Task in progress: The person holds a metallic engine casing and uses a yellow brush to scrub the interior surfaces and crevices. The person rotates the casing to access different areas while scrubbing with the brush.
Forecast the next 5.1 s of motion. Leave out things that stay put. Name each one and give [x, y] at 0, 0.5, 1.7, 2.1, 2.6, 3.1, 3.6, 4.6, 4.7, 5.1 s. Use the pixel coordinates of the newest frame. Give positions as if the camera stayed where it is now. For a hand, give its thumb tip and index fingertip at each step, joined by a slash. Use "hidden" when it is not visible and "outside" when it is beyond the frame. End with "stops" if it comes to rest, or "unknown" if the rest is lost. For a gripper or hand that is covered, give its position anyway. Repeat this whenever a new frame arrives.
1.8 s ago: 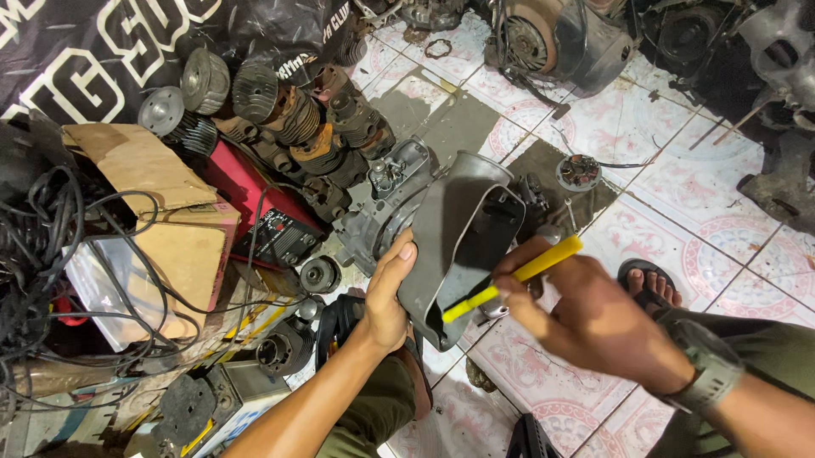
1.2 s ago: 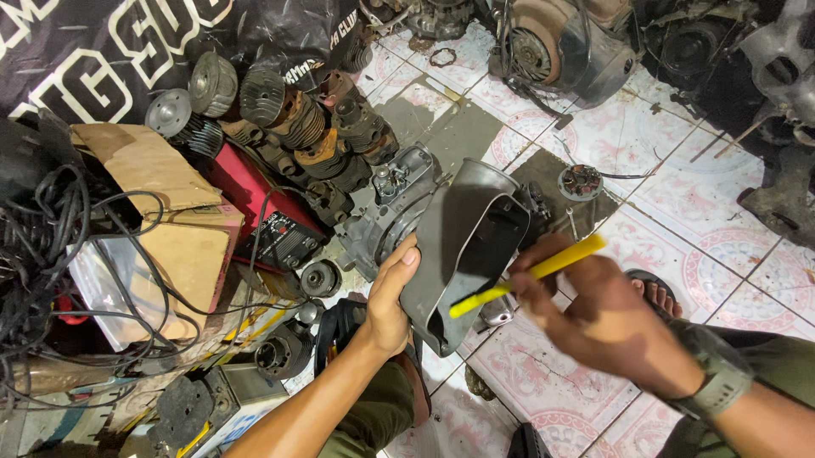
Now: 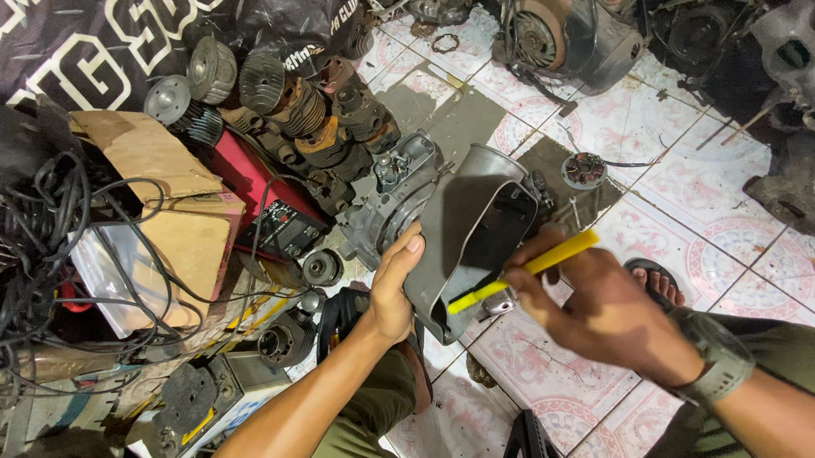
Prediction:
yellow brush: [525, 271] [544, 247] [536, 256] [530, 262] [528, 260] [542, 249] [524, 270] [529, 268] [520, 276] [526, 268]
right hand: [521, 299]/[518, 278] [534, 256]/[529, 255] [526, 272]/[522, 259] [522, 275]/[516, 270] [521, 275]/[516, 263] [531, 262]/[530, 252] [514, 289]/[512, 276] [519, 283]/[514, 273] [510, 295]/[506, 278] [517, 281]/[512, 281]

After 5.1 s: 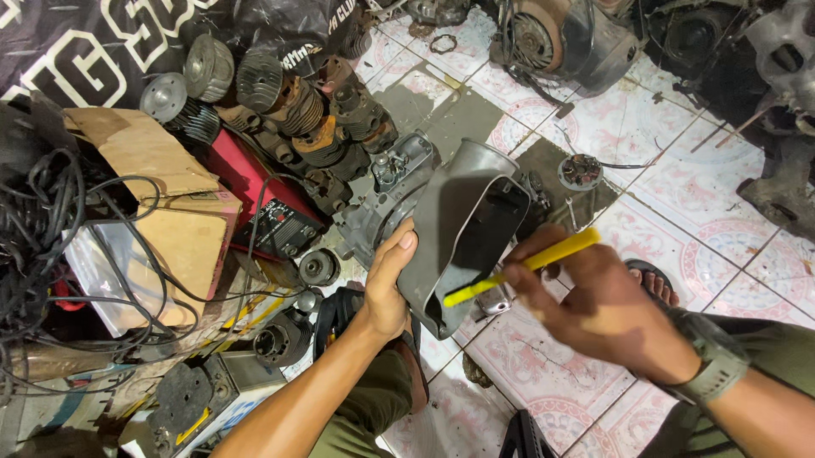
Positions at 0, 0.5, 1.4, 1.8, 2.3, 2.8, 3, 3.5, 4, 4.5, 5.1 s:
yellow brush: [522, 267] [534, 258] [537, 263] [538, 265] [526, 275] [542, 253] [524, 275] [542, 255] [528, 271] [535, 259] [544, 233]
left hand: [413, 241]/[447, 217] [410, 241]/[443, 221] [403, 235]/[436, 222] [402, 235]/[430, 223] [407, 238]/[433, 230] [400, 236]/[434, 229] [405, 238]/[435, 230] [401, 236]/[435, 224] [403, 238]/[435, 230] [399, 238]/[430, 225] [400, 232]/[427, 255]
right hand: [513, 280]/[508, 280] [522, 272]/[517, 267] [522, 282]/[520, 265] [524, 278]/[525, 270] [517, 285]/[513, 282] [532, 258]/[538, 259] [516, 285]/[511, 286] [531, 265]/[532, 267] [521, 280]/[519, 275] [523, 268]/[526, 262] [534, 252]/[558, 219]

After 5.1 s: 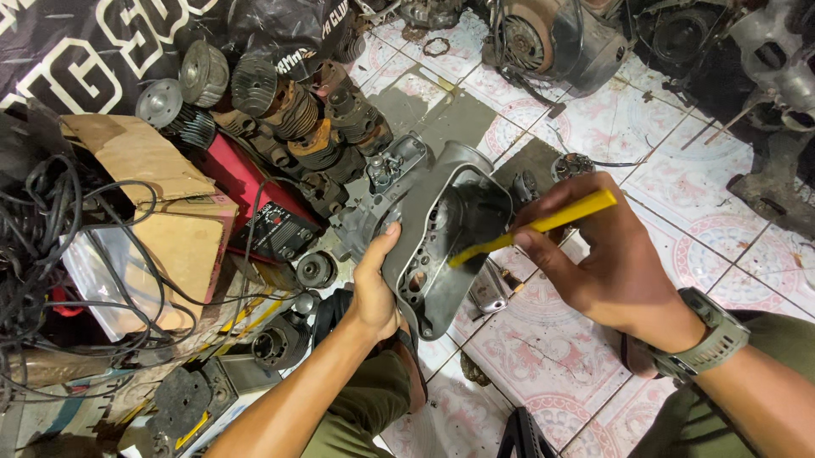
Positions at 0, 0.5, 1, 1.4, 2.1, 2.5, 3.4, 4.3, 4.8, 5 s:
gray metal engine casing: [446, 240] [450, 245] [452, 247] [452, 250] [455, 254] [454, 255] [459, 256] stops
yellow brush: [532, 229] [516, 242] [515, 249] [522, 238] [523, 240] [510, 253] [527, 234] [526, 242] [506, 262] [514, 253]
left hand: [394, 232]/[421, 254] [400, 236]/[440, 242] [400, 237]/[428, 247] [403, 239]/[443, 236] [409, 240]/[452, 246] [407, 240]/[451, 245] [410, 241]/[446, 255] [415, 245]/[460, 257] stops
right hand: [523, 248]/[545, 215] [507, 265]/[520, 236] [507, 269]/[519, 246] [514, 254]/[526, 234] [514, 257]/[530, 230] [502, 274]/[518, 242] [519, 252]/[532, 228] [514, 261]/[533, 233] [497, 285]/[517, 253] [501, 276]/[527, 240]

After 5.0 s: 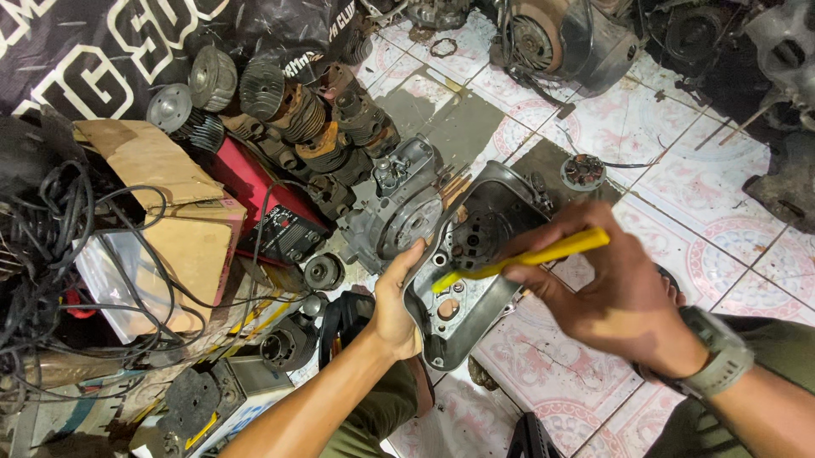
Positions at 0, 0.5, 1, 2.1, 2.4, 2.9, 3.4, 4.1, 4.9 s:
gray metal engine casing: [469, 265] [473, 268] [476, 268] [472, 263] [467, 259] [465, 257] [459, 261] [449, 259] [447, 261]
yellow brush: [522, 261] [512, 274] [504, 298] [512, 291] [511, 298] [500, 317] [505, 317] [516, 320] [507, 324]
left hand: [422, 250]/[470, 258] [424, 252]/[456, 242] [429, 251]/[471, 259] [418, 249]/[456, 249] [413, 246]/[459, 259] [412, 245]/[454, 245] [407, 244]/[455, 249] [399, 242]/[447, 243] [397, 243]/[446, 238]
right hand: [508, 284]/[535, 247] [503, 294]/[525, 268] [488, 319]/[521, 296] [497, 307]/[532, 286] [498, 307]/[528, 297] [487, 331]/[529, 328] [502, 333]/[526, 321] [495, 334]/[533, 326] [486, 346]/[497, 321]

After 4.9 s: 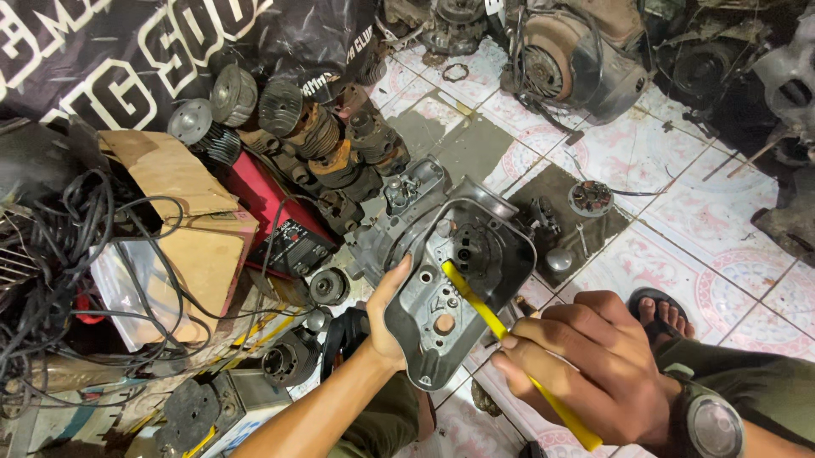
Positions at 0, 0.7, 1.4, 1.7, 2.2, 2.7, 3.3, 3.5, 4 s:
yellow brush: [520, 352] [512, 327] [513, 335] [504, 334] [508, 333] [514, 324] [521, 314] [520, 327] [508, 336]
left hand: [409, 264]/[457, 260] [421, 269]/[451, 284] [419, 268]/[452, 285] [412, 265]/[454, 275] [409, 263]/[455, 264] [420, 269]/[456, 278] [415, 267]/[462, 275] [417, 266]/[456, 280] [409, 260]/[453, 274]
right hand: [498, 373]/[510, 349] [490, 345]/[502, 326] [492, 347]/[503, 333] [481, 349]/[491, 329] [487, 347]/[497, 326] [496, 336]/[502, 324] [501, 330]/[508, 312] [499, 337]/[508, 326] [487, 349]/[497, 331]

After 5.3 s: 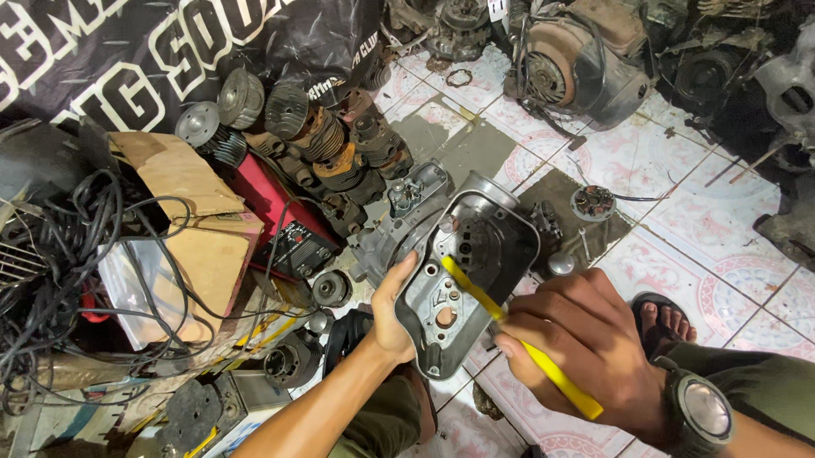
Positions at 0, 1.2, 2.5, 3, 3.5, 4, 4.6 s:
gray metal engine casing: [463, 275] [470, 281] [471, 283] stops
yellow brush: [520, 336] [534, 320] [526, 313] [531, 314] [533, 307] [523, 315] [517, 317]
left hand: [413, 260]/[451, 266] [421, 263]/[457, 264] [422, 266]/[461, 279] [424, 267]/[461, 275] [425, 269]/[465, 272] [427, 268]/[465, 284] [428, 270]/[467, 285]
right hand: [502, 343]/[506, 329] [517, 330]/[525, 319] [505, 330]/[515, 310] [507, 325]/[519, 312] [510, 320]/[523, 304] [500, 328]/[509, 310] [492, 327]/[509, 315]

